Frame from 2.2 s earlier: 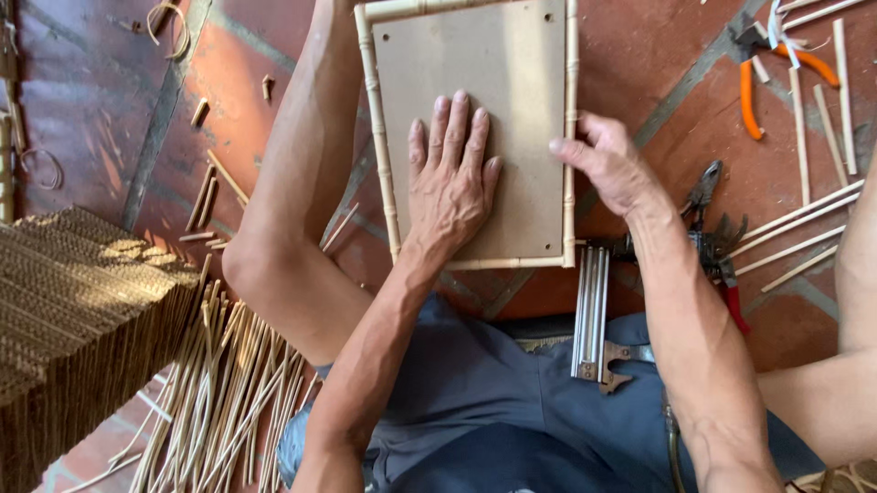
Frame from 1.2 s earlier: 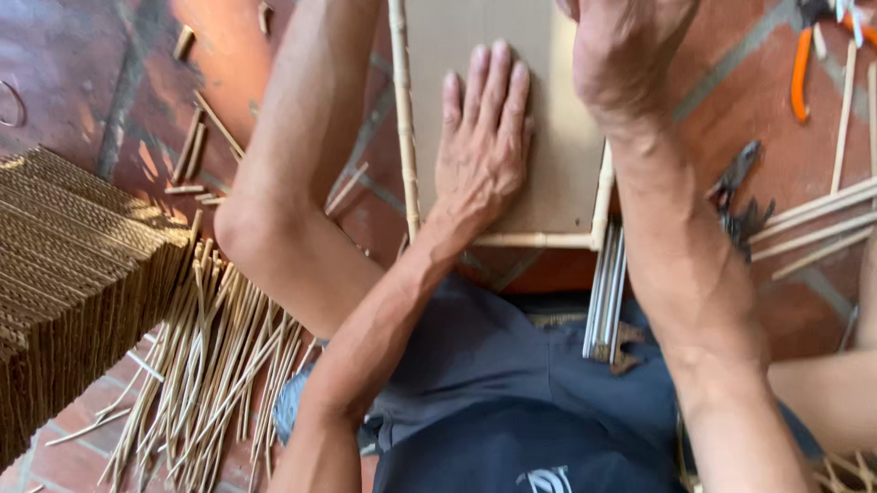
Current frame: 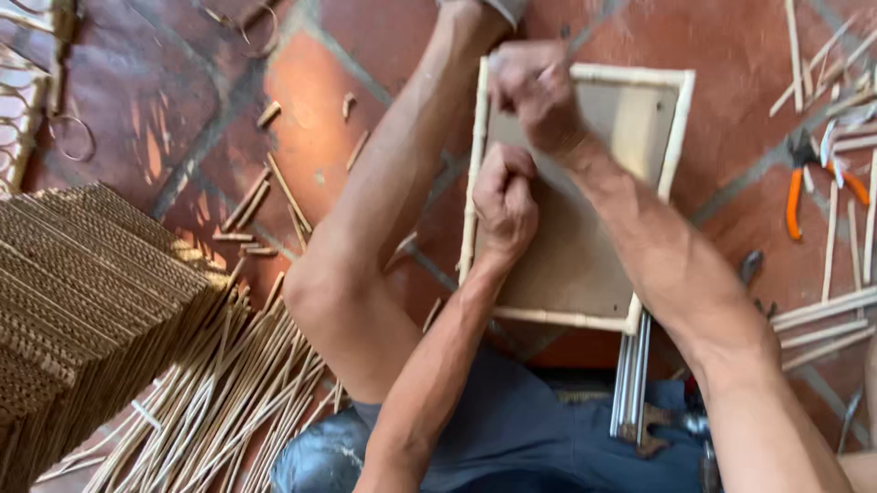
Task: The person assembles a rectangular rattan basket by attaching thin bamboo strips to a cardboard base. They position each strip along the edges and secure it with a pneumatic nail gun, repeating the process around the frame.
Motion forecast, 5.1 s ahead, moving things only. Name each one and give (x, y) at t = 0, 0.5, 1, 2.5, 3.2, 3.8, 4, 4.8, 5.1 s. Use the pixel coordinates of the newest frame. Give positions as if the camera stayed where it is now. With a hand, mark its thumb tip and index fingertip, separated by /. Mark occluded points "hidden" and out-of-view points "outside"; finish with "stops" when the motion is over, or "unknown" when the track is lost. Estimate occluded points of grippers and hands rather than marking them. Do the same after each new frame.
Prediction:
rectangular rattan basket with cardboard base: (575, 194) (559, 201) (540, 204) (560, 191) (554, 196) (554, 196) (556, 196) (562, 191) (562, 193)
black pneumatic nail gun: (665, 377) (665, 377) (665, 377) (665, 377) (665, 377) (723, 363) (816, 360) (771, 182) (763, 186)
thin bamboo strip: hidden hidden hidden (562, 62) (570, 75) (572, 73) (574, 75) (579, 70) (580, 72)
left hand: (515, 172)/(524, 174) (528, 172)/(541, 166) (570, 129)/(571, 103) (586, 104)/(570, 54) (587, 116)/(595, 64) (599, 107)/(596, 63) stops
right hand: (508, 66)/(514, 108) (614, 75)/(593, 117) (786, 41)/(764, 65) (607, 65)/(599, 65) (806, 151)/(796, 153) (686, 340)/(677, 342) (757, 355)/(766, 340) (761, 165)/(737, 133) (741, 171)/(720, 136)

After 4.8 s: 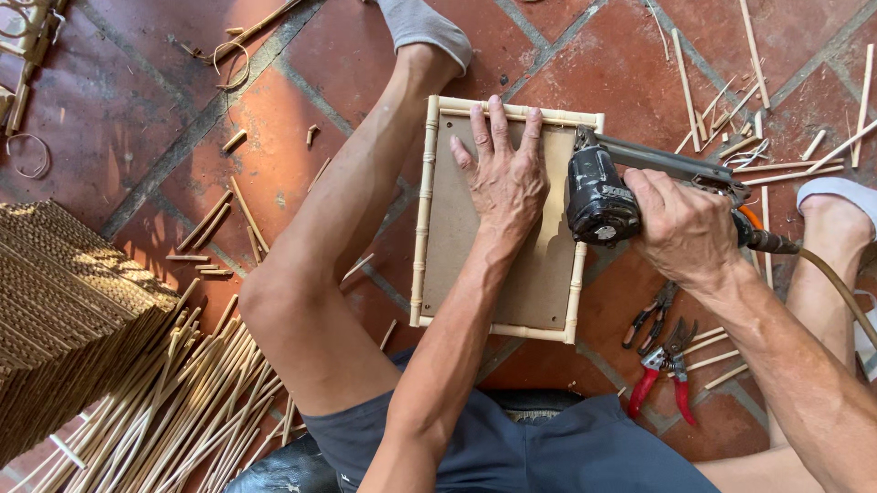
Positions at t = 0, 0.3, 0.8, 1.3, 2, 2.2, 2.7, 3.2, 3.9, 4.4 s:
rectangular rattan basket with cardboard base: (504, 219) (505, 220) (508, 217) (510, 215) (514, 217) (512, 215) (512, 221) (489, 225) (503, 228) (483, 237)
black pneumatic nail gun: (637, 192) (631, 194) (594, 185) (546, 173) (502, 169) (495, 167) (727, 353) (599, 385) (611, 395) (611, 395)
thin bamboo strip: (515, 118) (516, 119) (518, 118) (517, 115) (522, 111) (521, 110) (520, 119) (509, 131) (464, 329) (506, 352)
left hand: (531, 148)/(532, 111) (534, 148)/(532, 110) (515, 147)/(477, 95) (452, 132)/(424, 98) (413, 158)/(407, 123) (414, 162)/(410, 125) (548, 196)/(556, 171) (540, 260)/(577, 238) (456, 191)/(428, 211) (420, 235)/(401, 260)
right hand: (658, 195)/(636, 169) (643, 199)/(622, 170) (605, 183)/(591, 162) (570, 177)/(552, 150) (525, 176)/(510, 146) (522, 169)/(507, 142) (714, 370)/(714, 349) (592, 376)/(583, 383) (604, 310)/(605, 303) (423, 196)/(426, 206)

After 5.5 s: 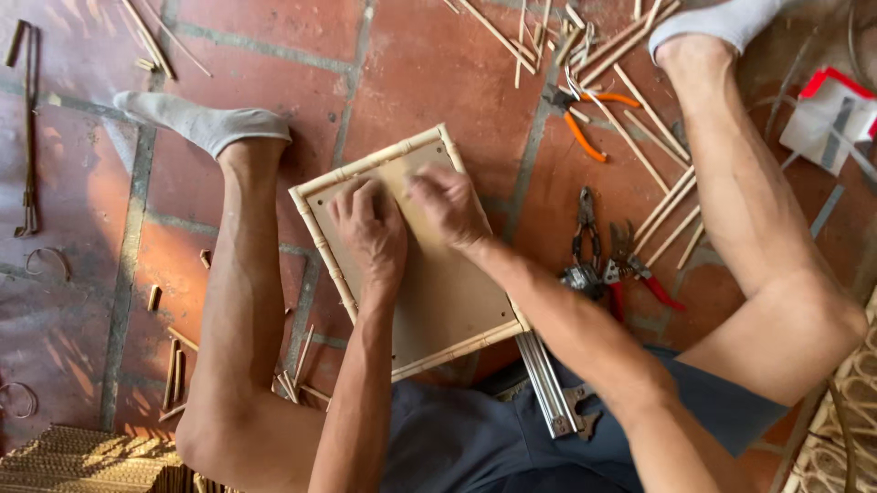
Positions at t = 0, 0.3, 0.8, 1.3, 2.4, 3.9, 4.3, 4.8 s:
rectangular rattan basket with cardboard base: (411, 253) (412, 246) (418, 234) (422, 229) (416, 235) (421, 227) stops
black pneumatic nail gun: (575, 336) (575, 336) (575, 336) (575, 336) (619, 249) (447, 174) (407, 185) (386, 197)
thin bamboo strip: (633, 148) (620, 124) (368, 139) (358, 145) (368, 152) (369, 144) (360, 145) (360, 143)
left hand: (381, 186)/(377, 178) (397, 186)/(378, 160) (399, 168)/(367, 138) (405, 168)/(369, 138) (414, 162)/(387, 132) (379, 179)/(343, 136) (366, 163)/(318, 143) (305, 181)/(295, 154)
right hand: (419, 171)/(419, 193) (621, 142)/(641, 124) (429, 125)/(431, 128) (395, 141)/(393, 132) (624, 267)/(627, 256) (484, 172)/(450, 148) (458, 182)/(412, 158) (445, 187)/(394, 168)

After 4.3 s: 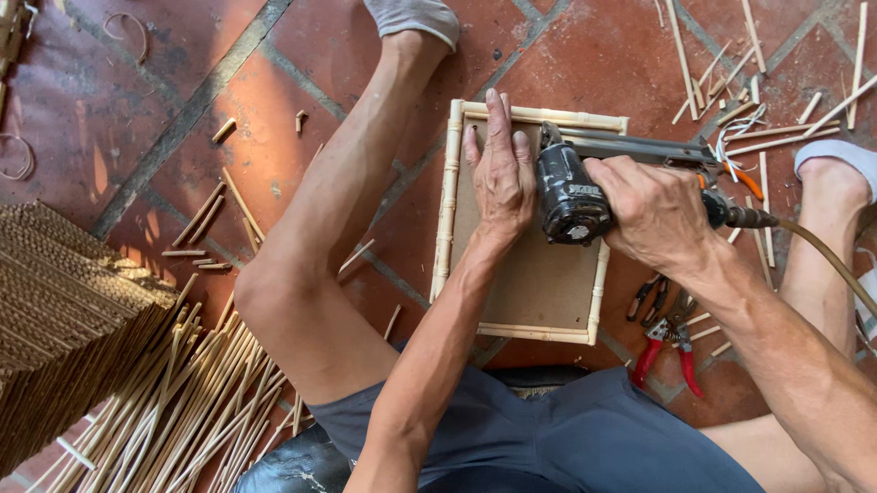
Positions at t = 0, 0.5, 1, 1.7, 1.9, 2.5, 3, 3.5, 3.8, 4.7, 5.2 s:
rectangular rattan basket with cardboard base: (529, 219) (533, 221) (535, 222) (532, 220) (529, 227) (514, 227) (515, 221) (628, 289) (679, 344) (617, 282) (624, 285)
black pneumatic nail gun: (606, 189) (571, 188) (537, 185) (583, 226) (742, 320) (623, 355) (602, 433) stops
thin bamboo strip: (521, 327) (521, 327) (521, 327) (521, 327) (521, 327) (521, 327) (514, 327) (558, 430) (560, 479) (533, 404) (543, 401)
thin bamboo strip: (540, 120) (543, 119) (546, 119) (544, 127) (544, 127) (544, 127) (541, 126) (685, 176) (774, 243) (683, 194) (686, 207)
left hand: (521, 138)/(492, 94) (463, 123)/(452, 90) (416, 149)/(417, 111) (429, 153)/(423, 118) (530, 172)/(527, 143) (530, 189)/(524, 147) (439, 211)/(434, 201) (497, 244)/(511, 234) (535, 277)/(550, 267) (511, 277)/(503, 248) (521, 304)/(508, 267)
right hand: (609, 205)/(590, 161) (592, 202)/(562, 160) (556, 200)/(534, 156) (613, 262)/(609, 191) (720, 334)/(715, 309) (614, 336)/(604, 346) (599, 242)/(596, 227) (698, 426)/(742, 406) (731, 488)/(773, 482) (682, 343)/(686, 331) (694, 343)/(694, 337)

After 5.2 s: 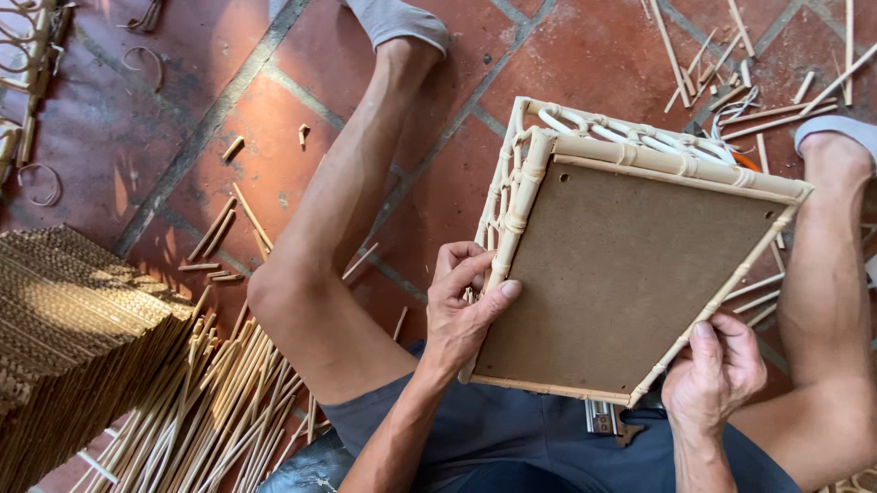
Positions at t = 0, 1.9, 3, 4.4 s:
rectangular rattan basket with cardboard base: (623, 267) (508, 245) stops
black pneumatic nail gun: (610, 418) (610, 418) (610, 418) (636, 236)
thin bamboo strip: (548, 386) (496, 343) stops
thin bamboo strip: (671, 178) (521, 148) stops
thin bamboo strip: hidden (661, 120) (517, 147) (517, 152)
left hand: (518, 288)/(504, 255) (434, 243)/(399, 214) (536, 158)/(552, 147) (548, 174)/(568, 158)
right hand: (702, 325)/(702, 318) (675, 119)/(670, 124) (687, 325)/(695, 341) (644, 260)/(637, 219)

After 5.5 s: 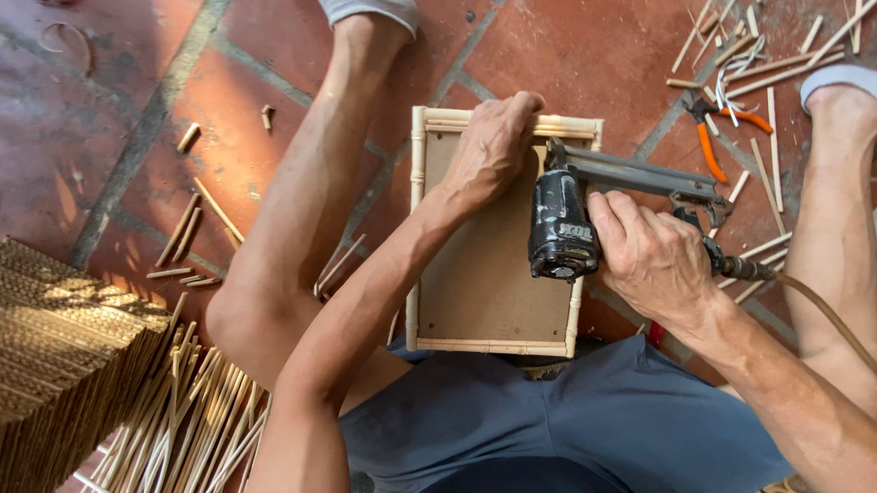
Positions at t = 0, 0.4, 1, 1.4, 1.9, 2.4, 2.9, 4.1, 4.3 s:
rectangular rattan basket with cardboard base: (502, 233) (506, 228) (509, 228) (513, 226) (512, 227) (499, 223) (472, 215) (531, 246) (531, 248)
black pneumatic nail gun: (600, 219) (568, 216) (518, 211) (503, 214) (510, 233) (705, 342) (627, 299) (662, 378) (662, 378)
thin bamboo strip: (491, 342) (491, 342) (491, 342) (491, 342) (491, 342) (504, 344) (524, 338) (388, 303) (392, 305)
thin bamboo strip: (510, 130) (510, 130) (510, 130) (510, 130) (510, 130) (519, 133) (491, 127) (723, 215) (704, 229)
thin bamboo strip: (510, 123) (515, 119) (517, 121) (520, 118) (519, 118) (510, 115) (463, 106) (699, 198) (683, 213)
left hand: (534, 119)/(530, 106) (454, 115)/(448, 112) (456, 113)/(449, 114) (449, 112)/(447, 110) (439, 111)/(446, 113) (432, 100)/(431, 126) (385, 124)/(387, 114) (428, 388)/(408, 356) (428, 386)/(410, 358)
right hand: (619, 230)/(602, 194) (592, 226)/(573, 193) (541, 214)/(524, 184) (525, 211)/(507, 180) (538, 226)/(519, 189) (708, 349)/(699, 347) (622, 290)/(614, 297) (696, 287)/(724, 258) (713, 277)/(714, 258)

